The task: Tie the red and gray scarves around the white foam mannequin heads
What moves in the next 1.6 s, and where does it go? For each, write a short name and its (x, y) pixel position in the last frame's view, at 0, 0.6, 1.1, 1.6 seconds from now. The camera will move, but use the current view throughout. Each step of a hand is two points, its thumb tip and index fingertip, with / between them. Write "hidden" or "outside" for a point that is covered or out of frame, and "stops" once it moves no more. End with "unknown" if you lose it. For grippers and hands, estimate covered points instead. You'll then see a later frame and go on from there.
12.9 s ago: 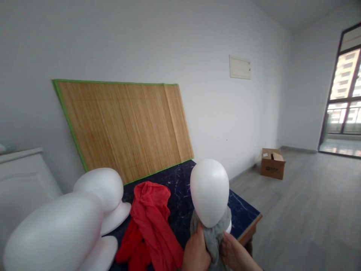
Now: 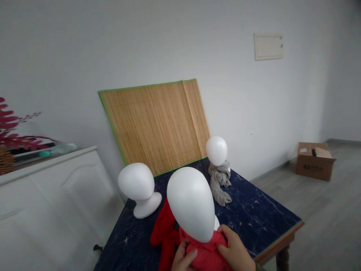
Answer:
white foam mannequin head: (192, 209) (191, 210) (236, 183) hidden
coral red scarf: (204, 252) (198, 250) (232, 214) hidden
left hand: (194, 247)/(195, 236) (189, 256)/(188, 246) (227, 240)/(226, 223) (172, 215)/(165, 209)
right hand: (223, 246)/(217, 239) (219, 235)/(213, 222) (244, 206)/(241, 198) unknown

